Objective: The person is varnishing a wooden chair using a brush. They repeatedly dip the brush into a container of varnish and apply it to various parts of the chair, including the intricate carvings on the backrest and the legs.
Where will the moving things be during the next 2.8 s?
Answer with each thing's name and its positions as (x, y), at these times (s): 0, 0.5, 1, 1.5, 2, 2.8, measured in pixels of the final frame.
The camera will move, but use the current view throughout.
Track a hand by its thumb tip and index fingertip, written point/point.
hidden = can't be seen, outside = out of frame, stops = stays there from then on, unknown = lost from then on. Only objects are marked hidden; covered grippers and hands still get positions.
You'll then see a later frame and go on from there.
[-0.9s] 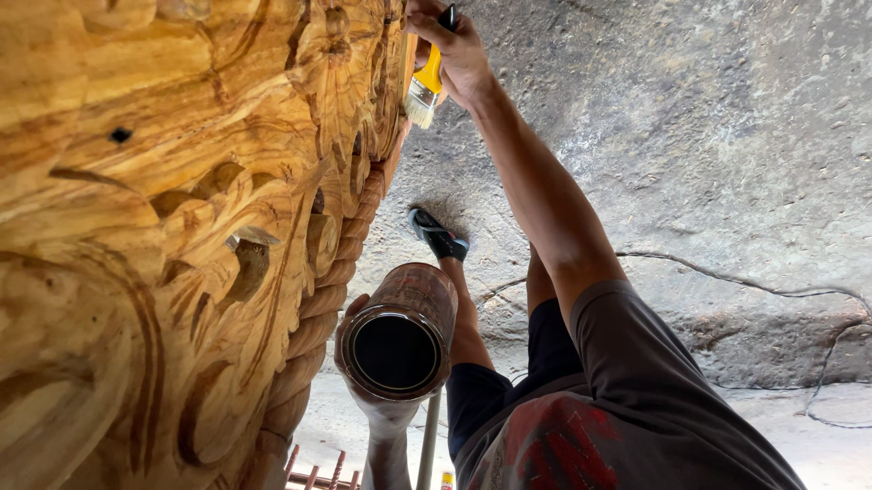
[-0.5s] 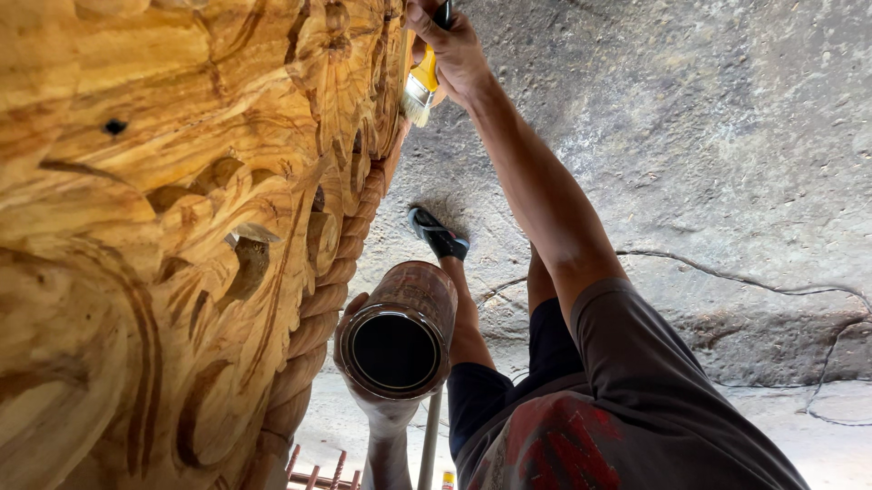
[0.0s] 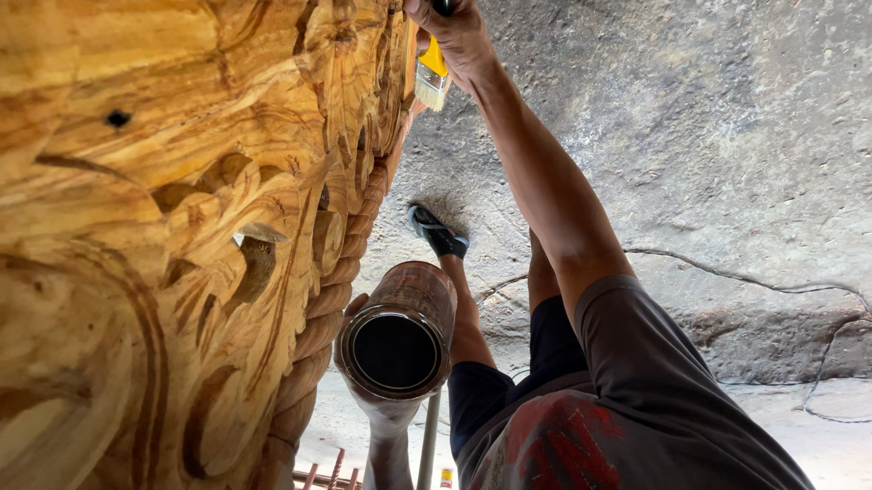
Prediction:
open varnish can: (399, 333) (400, 335) (397, 337) (397, 338) (396, 334) (396, 356)
carved wooden chair: (228, 227) (227, 230) (223, 220) (229, 214) (224, 228) (236, 162)
right hand: (411, 4)/(405, 1) (418, 6)/(410, 7) (415, 1)/(406, 3) (412, 11)/(413, 11) (414, 2)/(405, 10) (411, 23)/outside

